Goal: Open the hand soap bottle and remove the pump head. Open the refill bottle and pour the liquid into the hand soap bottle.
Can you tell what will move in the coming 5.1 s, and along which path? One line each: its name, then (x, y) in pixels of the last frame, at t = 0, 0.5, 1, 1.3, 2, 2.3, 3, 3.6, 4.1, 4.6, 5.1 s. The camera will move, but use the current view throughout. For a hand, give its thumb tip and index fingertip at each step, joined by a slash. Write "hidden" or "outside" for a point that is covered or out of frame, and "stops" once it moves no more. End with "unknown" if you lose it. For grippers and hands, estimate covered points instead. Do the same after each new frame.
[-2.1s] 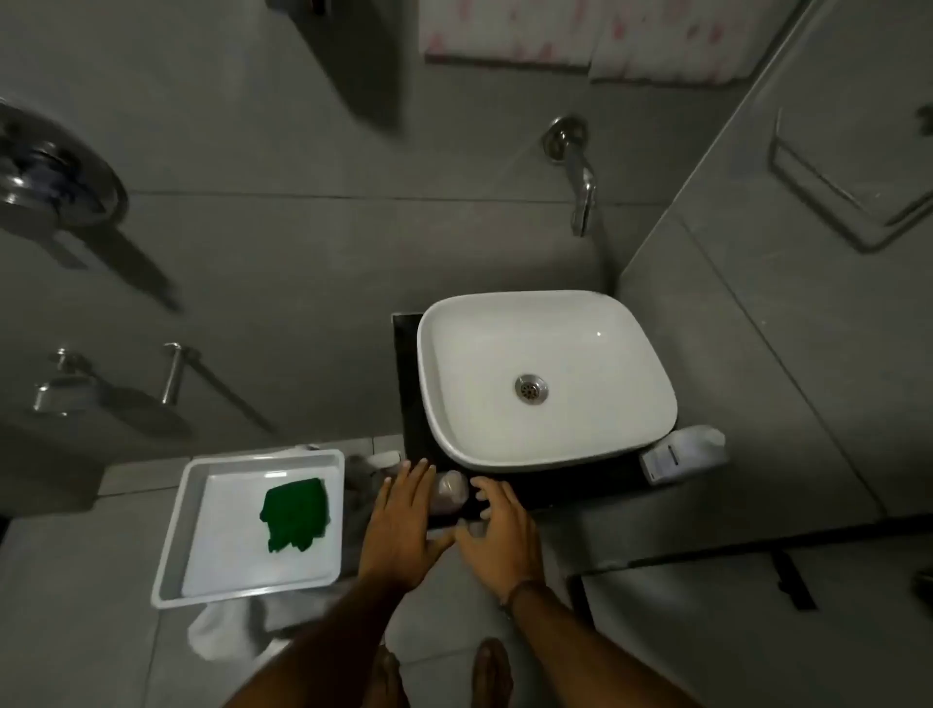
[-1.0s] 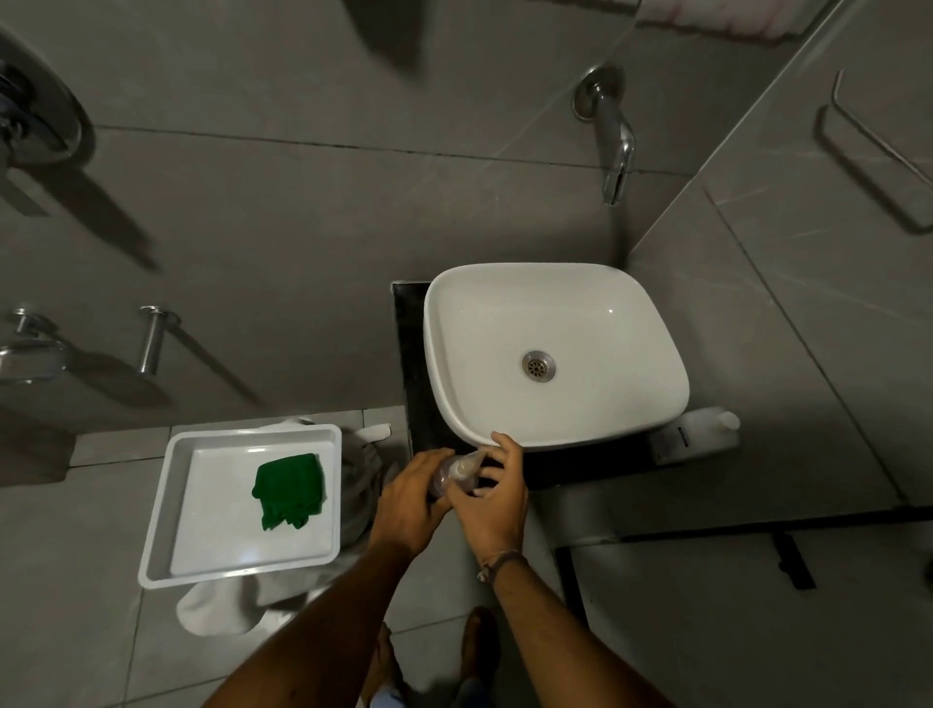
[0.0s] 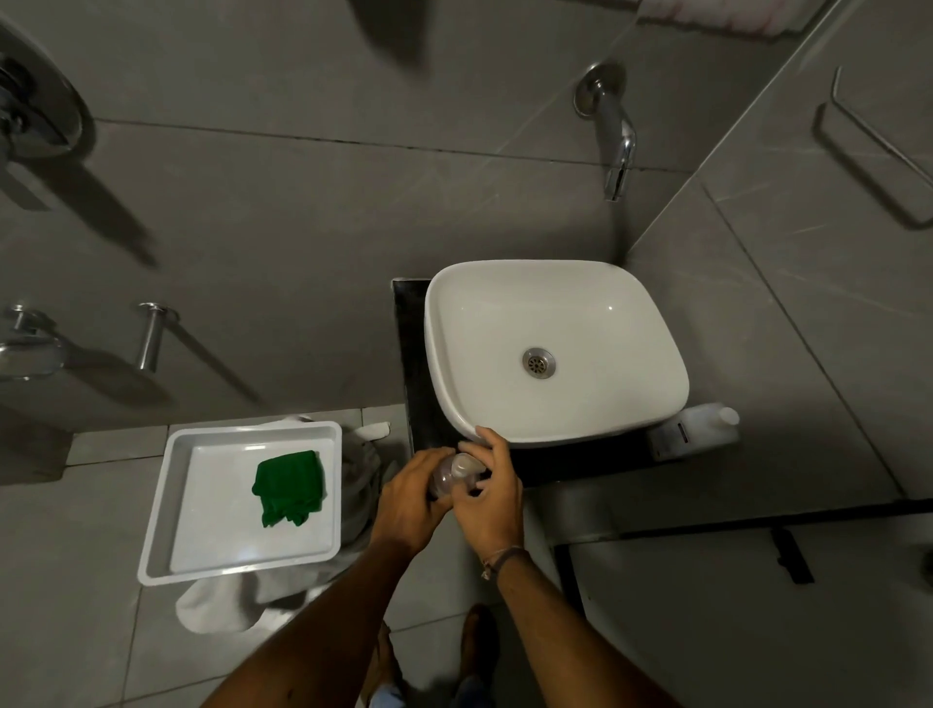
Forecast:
pump head with tube: (464, 466) (466, 457) (512, 451) (592, 464) (528, 469) stops
white refill bottle: (694, 431) (694, 431) (694, 431) (694, 431) (694, 431) (694, 431) (694, 431) (707, 425) (732, 413) (748, 404) (734, 401)
small white bottle cap: (729, 416) (729, 416) (729, 416) (729, 416) (729, 416) (729, 416) (729, 416) (739, 418) (800, 395) (820, 385) (800, 386)
left hand: (463, 486)/(454, 452) (462, 486)/(454, 451) (473, 489)/(452, 452) (469, 486)/(451, 448) (456, 492)/(451, 444) (458, 507)/(445, 439) (704, 469)/(685, 409) (730, 441)/(700, 405) (767, 442)/(743, 392) (792, 434)/(750, 375) (786, 432)/(739, 377)
right hand: (449, 484)/(476, 429) (453, 474)/(487, 433) (504, 459)/(536, 434) (592, 464)/(591, 459) (528, 460)/(530, 472) (531, 455)/(532, 465) (728, 453)/(739, 457) (734, 415)/(742, 406) (790, 407)/(780, 381) (796, 392)/(801, 346) (774, 406)/(768, 355)

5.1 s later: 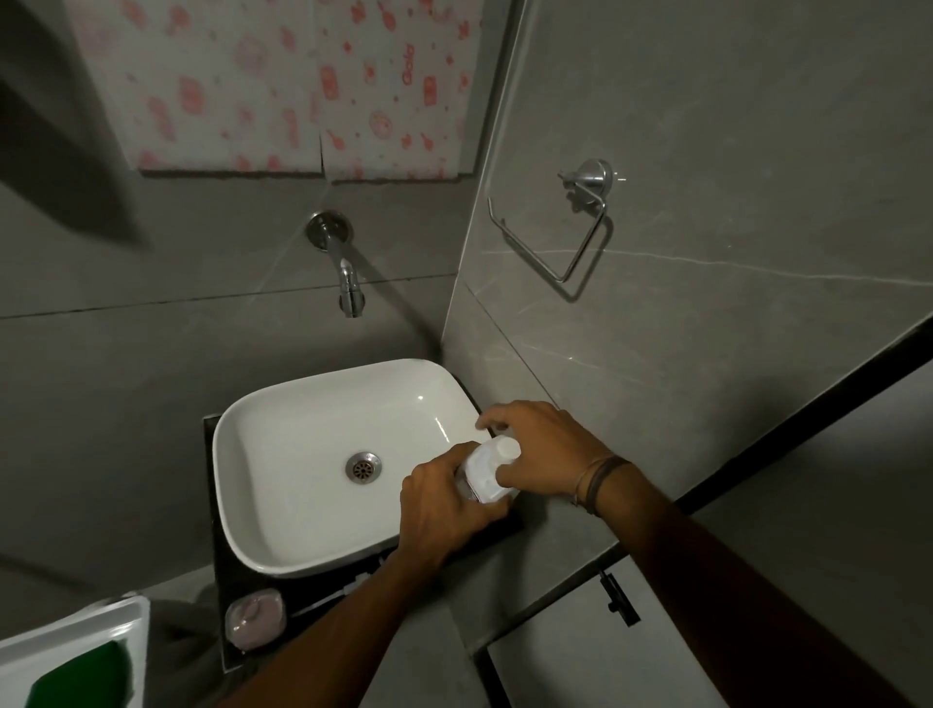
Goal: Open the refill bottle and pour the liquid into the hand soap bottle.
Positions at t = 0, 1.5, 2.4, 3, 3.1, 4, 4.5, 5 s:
clear hand soap bottle: (255, 619) (255, 619) (255, 619) (253, 621) (246, 624) outside outside outside
white refill bottle: (488, 472) (436, 543) (392, 530) (362, 561) (357, 558) outside outside outside
small white bottle cap: (507, 450) (487, 517) (473, 523) stops
left hand: (514, 493)/(483, 449) (458, 565)/(443, 511) (408, 581)/(346, 492) (267, 650)/(247, 600) (260, 649)/(240, 602) outside outside outside
right hand: (487, 475)/(482, 428) (490, 511)/(497, 497) (364, 563)/(389, 513) (313, 609)/(347, 547) (308, 602)/(340, 542) outside outside outside

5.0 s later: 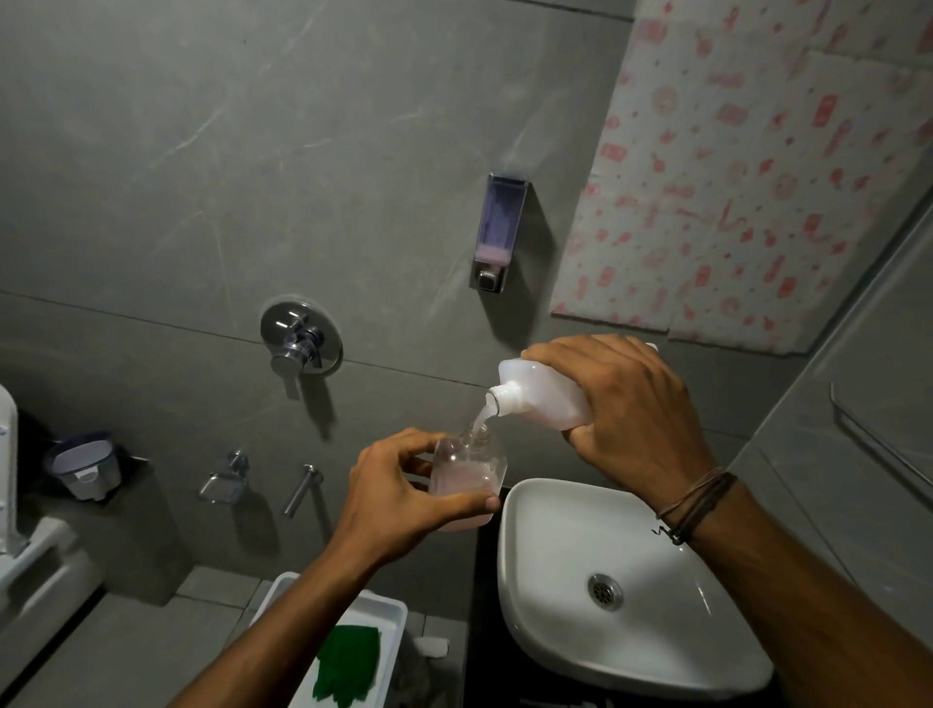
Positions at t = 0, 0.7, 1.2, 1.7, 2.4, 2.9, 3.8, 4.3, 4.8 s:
clear hand soap bottle: (468, 480) (467, 476) (470, 476) (471, 477) (475, 475) (477, 473) (479, 469) stops
white refill bottle: (551, 394) (555, 392) (558, 390) (561, 388) (568, 386) (571, 384) (575, 380) stops
left hand: (495, 500)/(465, 445) (493, 496)/(466, 442) (497, 495)/(471, 442) (499, 495)/(471, 443) (505, 493)/(477, 442) (507, 491)/(479, 443) (506, 488)/(480, 436) stops
right hand: (560, 418)/(537, 356) (563, 416)/(541, 353) (563, 416)/(545, 351) (566, 414)/(547, 349) (573, 409)/(553, 346) (577, 408)/(559, 346) (584, 400)/(562, 342) stops

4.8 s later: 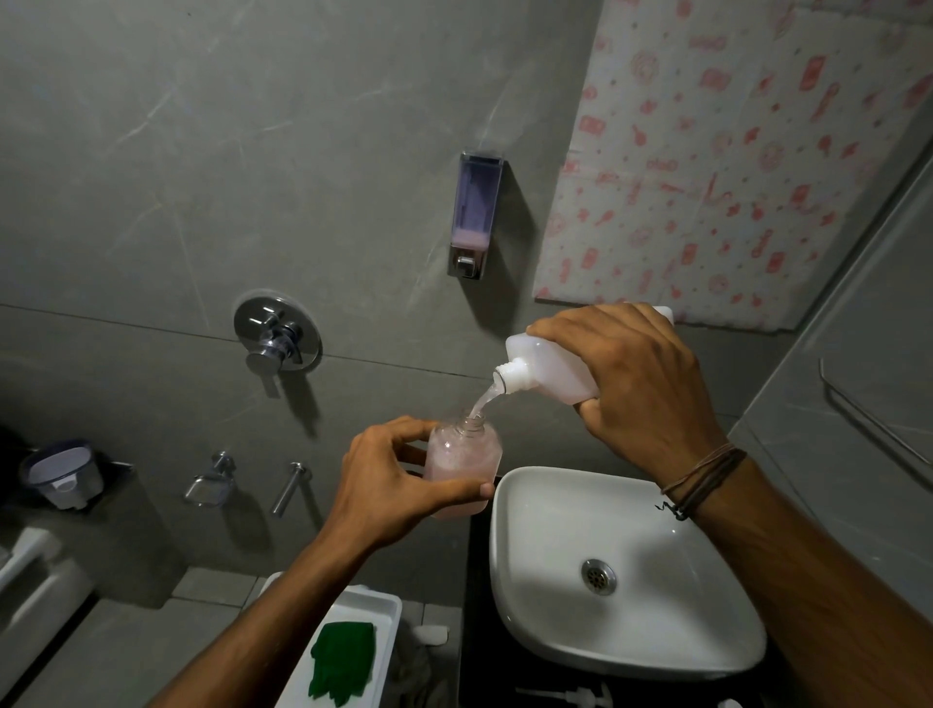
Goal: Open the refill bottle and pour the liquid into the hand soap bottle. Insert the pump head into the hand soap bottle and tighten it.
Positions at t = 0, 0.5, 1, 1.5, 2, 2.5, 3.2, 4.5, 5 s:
clear hand soap bottle: (462, 467) (462, 463) (461, 461) (465, 466) (481, 530) (511, 588) (539, 588) (520, 603) (490, 618)
white refill bottle: (558, 369) (556, 367) (552, 366) (540, 400) (612, 558) outside outside (784, 700) (784, 700)
left hand: (490, 486)/(463, 433) (489, 483)/(463, 433) (489, 480)/(463, 431) (489, 489)/(464, 436) (506, 571)/(483, 504) (532, 634)/(514, 558) (559, 642)/(539, 561) (541, 652)/(524, 578) (508, 670)/(498, 591)
right hand: (569, 392)/(546, 329) (569, 389)/(545, 329) (569, 386)/(541, 329) (550, 427)/(526, 361) (588, 580)/(632, 521) outside outside outside (579, 676)/(588, 681)

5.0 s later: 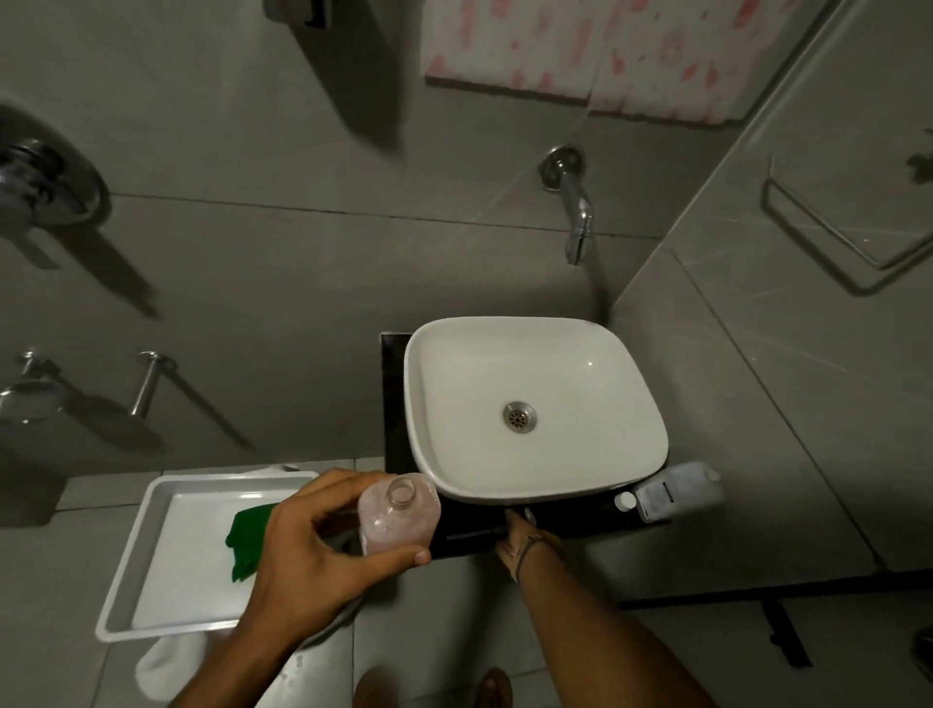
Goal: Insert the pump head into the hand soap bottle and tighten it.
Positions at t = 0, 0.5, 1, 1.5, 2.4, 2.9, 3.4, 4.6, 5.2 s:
clear hand soap bottle: (399, 515) (403, 493) (408, 483) (395, 484) (396, 483) (404, 479) (409, 477) (428, 483) (437, 505)
pump head with tube: (503, 527) (575, 481) (471, 381) (411, 437) (412, 432) (413, 428) (423, 423) (440, 435) (456, 474)
left hand: (428, 566)/(407, 482) (431, 541)/(405, 465) (439, 522)/(408, 446) (434, 520)/(402, 445) (436, 516)/(402, 439) (440, 516)/(406, 439) (447, 512)/(413, 437) (463, 521)/(430, 449) (466, 553)/(443, 467)
right hand: (503, 511)/(512, 510) (583, 462)/(576, 454) (457, 376)/(461, 352) (379, 466)/(407, 444) (387, 463)/(436, 395) (405, 459)/(415, 387) (392, 461)/(432, 378) (399, 483)/(455, 392) (465, 466)/(403, 397)

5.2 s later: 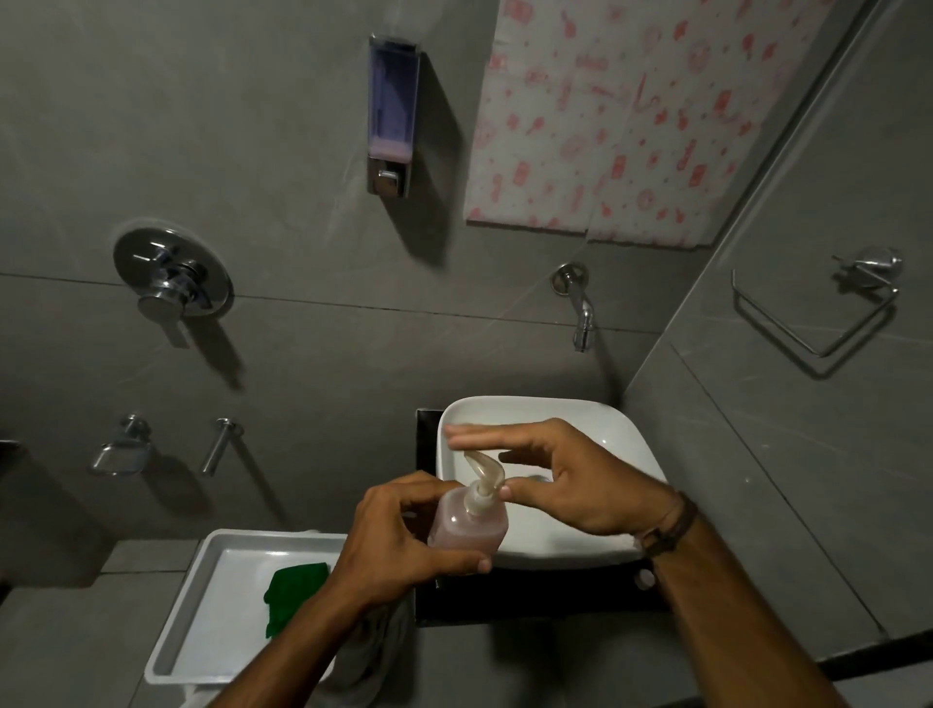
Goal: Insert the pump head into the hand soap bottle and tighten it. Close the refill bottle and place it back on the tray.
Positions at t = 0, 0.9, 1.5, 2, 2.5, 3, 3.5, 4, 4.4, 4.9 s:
clear hand soap bottle: (468, 524) (444, 508) (431, 590) (439, 579) stops
pump head with tube: (484, 483) (463, 463) (440, 567) (443, 569) (449, 566) (443, 572) stops
white refill bottle: (694, 569) (694, 569) (694, 569) (694, 569) (694, 569) (694, 569) (694, 569) (697, 565) (697, 570) (738, 568)
small white bottle cap: (644, 578) (644, 578) (644, 578) (644, 578) (644, 578) (644, 578) (644, 578) (651, 582) (652, 590) (724, 515)
left hand: (489, 558)/(473, 494) (472, 530)/(453, 479) (451, 613)/(438, 558) (449, 610)/(438, 559) (451, 606)/(440, 559) (470, 691)/(458, 651) (652, 600)/(640, 564) (661, 581)/(646, 572) (665, 592)/(646, 585) (737, 526)/(729, 496)
right hand: (490, 483)/(450, 427) (431, 454)/(464, 432) (447, 620)/(450, 568) (452, 605)/(459, 562) (457, 602)/(463, 564) (567, 652)/(587, 626) (688, 582)/(737, 581) (685, 563)/(741, 563) (680, 563)/(735, 571) (721, 553)/(778, 530)

